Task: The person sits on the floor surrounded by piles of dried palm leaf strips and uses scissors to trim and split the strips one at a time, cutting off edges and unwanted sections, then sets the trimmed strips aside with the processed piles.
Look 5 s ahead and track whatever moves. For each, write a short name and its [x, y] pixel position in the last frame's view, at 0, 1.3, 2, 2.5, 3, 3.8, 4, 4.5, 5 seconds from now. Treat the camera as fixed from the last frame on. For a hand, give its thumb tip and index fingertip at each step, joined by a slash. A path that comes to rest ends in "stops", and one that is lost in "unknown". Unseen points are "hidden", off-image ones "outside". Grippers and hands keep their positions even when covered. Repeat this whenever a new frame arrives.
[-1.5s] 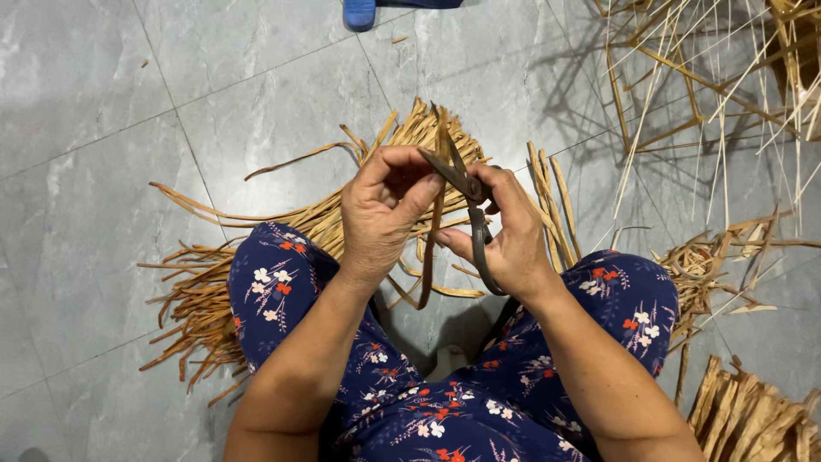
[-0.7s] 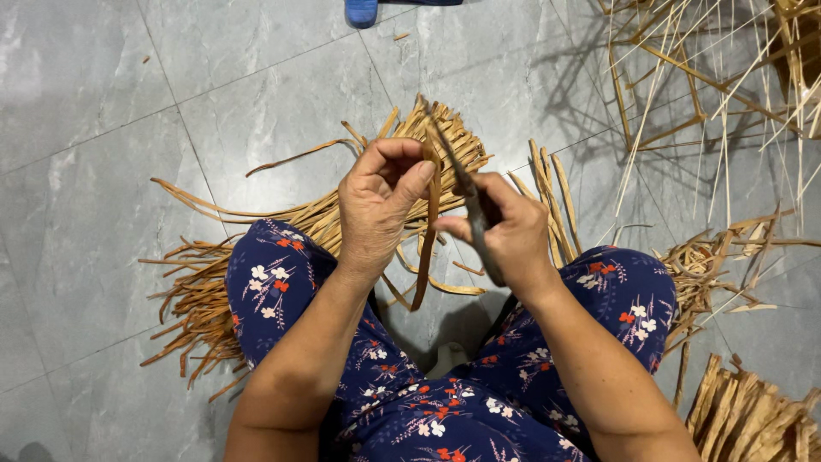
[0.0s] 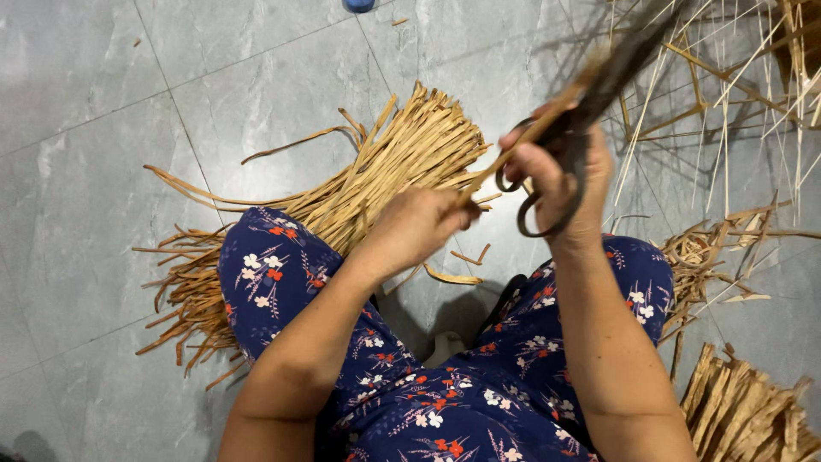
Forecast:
large dark metal scissors: [585, 113] [484, 167] [535, 139] [543, 132] [506, 178] [606, 224] [608, 235] [562, 236] [623, 127]
dried palm leaf strip: [477, 184] [441, 170] [409, 121] [408, 119] [571, 278] [584, 249] [584, 249] hidden hidden
left hand: [479, 216]/[475, 205] [466, 180]/[474, 142] [418, 130]/[421, 117] [411, 125]/[412, 109] [580, 288]/[603, 281] [477, 234]/[479, 226] [455, 205]/[459, 203] [414, 162]/[407, 155] [486, 137]/[485, 135]
right hand: [519, 149]/[542, 116] [486, 180]/[491, 145] [505, 164]/[515, 135] [520, 142]/[517, 146] [491, 212]/[489, 188] [615, 236]/[615, 219] [614, 245]/[617, 229] [573, 260]/[572, 228] [589, 158]/[611, 134]

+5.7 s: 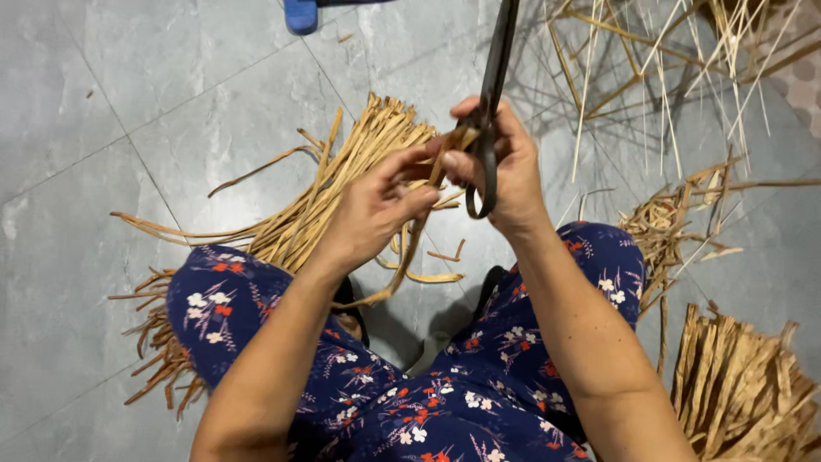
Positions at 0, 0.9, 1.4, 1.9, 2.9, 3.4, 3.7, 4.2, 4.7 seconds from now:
large dark metal scissors: [485, 115] [480, 114] [428, 165] [420, 165] [423, 165] [435, 155] [434, 159] [442, 182] [405, 290]
dried palm leaf strip: [413, 237] [405, 230] [390, 219] [403, 228] [401, 230] [386, 215] [389, 198] [393, 188] [290, 177]
left hand: [428, 195]/[428, 155] [432, 175]/[425, 175] [380, 143]/[375, 135] [394, 148]/[389, 146] [398, 153]/[394, 151] [392, 148]/[388, 140] [448, 204]/[449, 198] [379, 147]/[361, 112] [186, 47]/[180, 24]
right hand: [448, 158]/[461, 111] [434, 143]/[454, 112] [406, 210]/[417, 150] [392, 204]/[410, 158] [395, 202]/[416, 162] [416, 170]/[416, 170] [433, 171]/[424, 177] [416, 227]/[412, 199] [413, 302]/[396, 293]

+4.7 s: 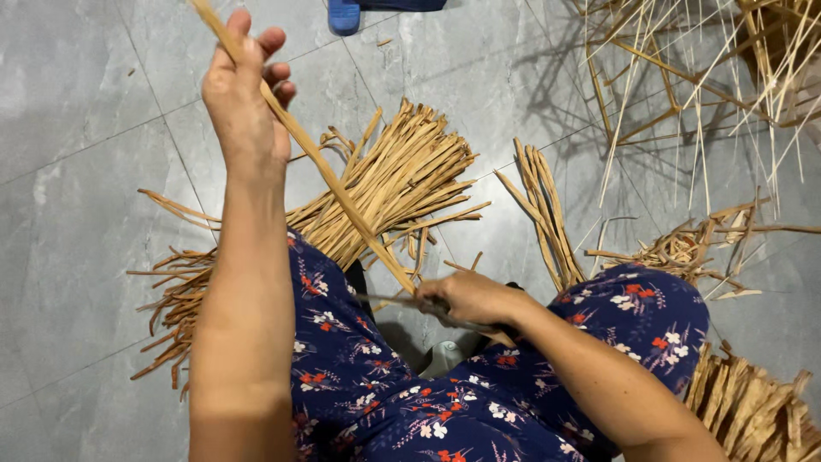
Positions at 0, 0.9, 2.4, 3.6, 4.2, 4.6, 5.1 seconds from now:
large dark metal scissors: [430, 305] [523, 162] [573, 136] [576, 190] [524, 180] [556, 133] [583, 110]
dried palm leaf strip: [331, 180] [331, 230] [560, 209] hidden hidden hidden hidden
dried palm leaf strip: hidden hidden hidden hidden hidden [424, 156] [487, 200]
left hand: [247, 39]/[241, 15] [395, 179]/[423, 177] [483, 227]/[494, 185] [390, 163]/[389, 162] [393, 194]/[387, 182] [436, 150]/[432, 144] [476, 222]/[469, 215]
right hand: [438, 319]/[421, 308] [501, 196]/[497, 157] [549, 154]/[560, 134] [575, 227]/[593, 188] [509, 214]/[528, 172] [528, 168]/[547, 139] [537, 138]/[553, 115]

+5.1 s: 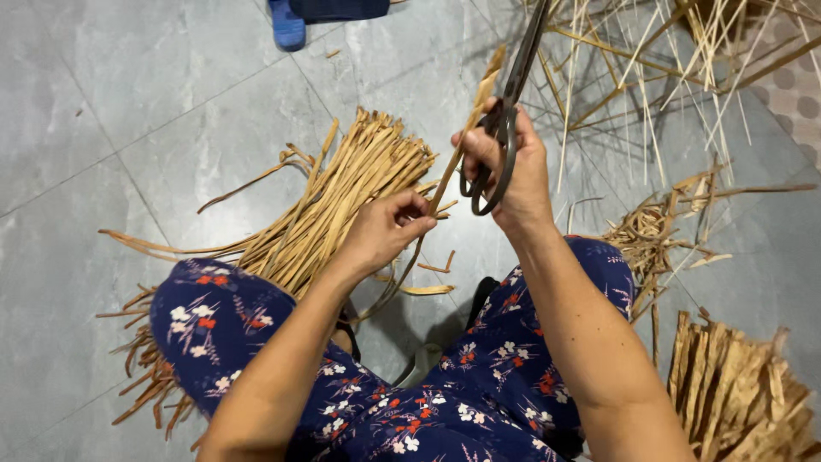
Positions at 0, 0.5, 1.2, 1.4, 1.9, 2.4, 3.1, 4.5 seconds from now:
large dark metal scissors: [509, 103] [404, 181] [473, 142] [473, 143] [406, 188] [405, 192] [432, 168] [441, 219]
dried palm leaf strip: [436, 199] [387, 235] [399, 259] [397, 259] [385, 253] [383, 254] [398, 216] [251, 162]
left hand: [431, 221]/[424, 215] [385, 171]/[368, 155] [411, 211]/[412, 196] [408, 201]/[410, 191] [370, 179]/[371, 168] [368, 179]/[370, 171] [430, 226]/[427, 217] [252, 101]/[278, 96]
right hand: [470, 135]/[485, 111] [383, 207]/[395, 171] [422, 184]/[438, 141] [425, 179]/[442, 137] [380, 234]/[401, 175] [376, 233]/[395, 194] [411, 192]/[410, 182] [416, 237]/[417, 206]

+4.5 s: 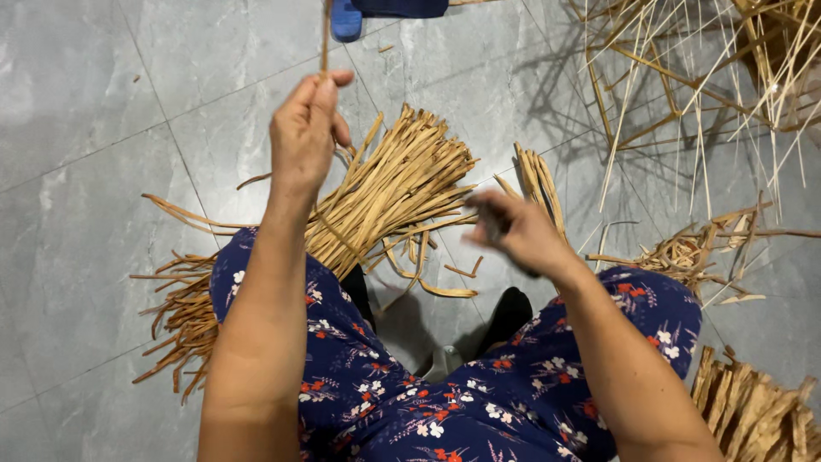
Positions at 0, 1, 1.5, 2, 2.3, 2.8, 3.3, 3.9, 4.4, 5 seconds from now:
large dark metal scissors: [490, 221] [537, 133] [442, 215] [561, 168] [600, 245] [597, 264] [558, 250] [555, 149] [605, 120] [493, 160]
dried palm leaf strip: [314, 141] [377, 149] [498, 238] [588, 224] [579, 269] hidden hidden hidden hidden hidden
dried palm leaf strip: hidden hidden hidden hidden hidden hidden hidden [443, 160] [501, 190] [456, 190]
left hand: [328, 80]/[350, 79] [394, 147]/[403, 147] [525, 233]/[546, 211] [512, 303]/[535, 266] [474, 299]/[485, 283] [425, 218]/[423, 211] [409, 192]/[403, 181] [453, 153]/[447, 150] [487, 204]/[493, 201] [449, 151]/[455, 144]
right hand: [462, 236]/[466, 205] [512, 144]/[517, 146] [435, 229]/[427, 216] [574, 179]/[570, 163] [609, 248]/[603, 239] [606, 276]/[599, 258] [568, 269]/[561, 232] [531, 173]/[547, 145] [552, 135]/[578, 112] [461, 203]/[488, 145]

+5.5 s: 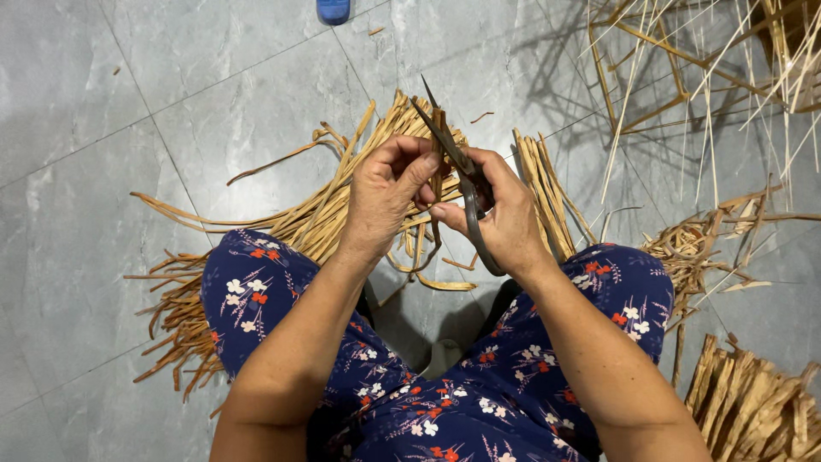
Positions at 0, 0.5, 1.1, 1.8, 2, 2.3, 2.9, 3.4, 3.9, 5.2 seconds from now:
large dark metal scissors: [463, 167] [466, 174] [483, 156] [416, 263] [446, 219] [460, 176] [469, 170] [515, 158] [567, 243] [513, 146]
dried palm leaf strip: [436, 212] [439, 214] [457, 216] [338, 164] [333, 168] [366, 159] [366, 166] [511, 186] hidden hidden
left hand: [432, 159]/[433, 154] [438, 164]/[437, 162] [469, 207]/[463, 207] [311, 86]/[328, 79] [340, 113]/[350, 108] [382, 152]/[385, 143] [386, 153]/[382, 134] [498, 284]/[524, 260] [454, 283]/[458, 267] [428, 165]/[420, 163]
right hand: [431, 211]/[461, 155] [436, 201]/[452, 180] [449, 195]/[454, 172] [408, 290]/[406, 266] [425, 249]/[429, 208] [436, 209]/[448, 172] [446, 186]/[452, 190] [490, 186]/[499, 169] [566, 254]/[567, 239] [491, 165]/[503, 143]

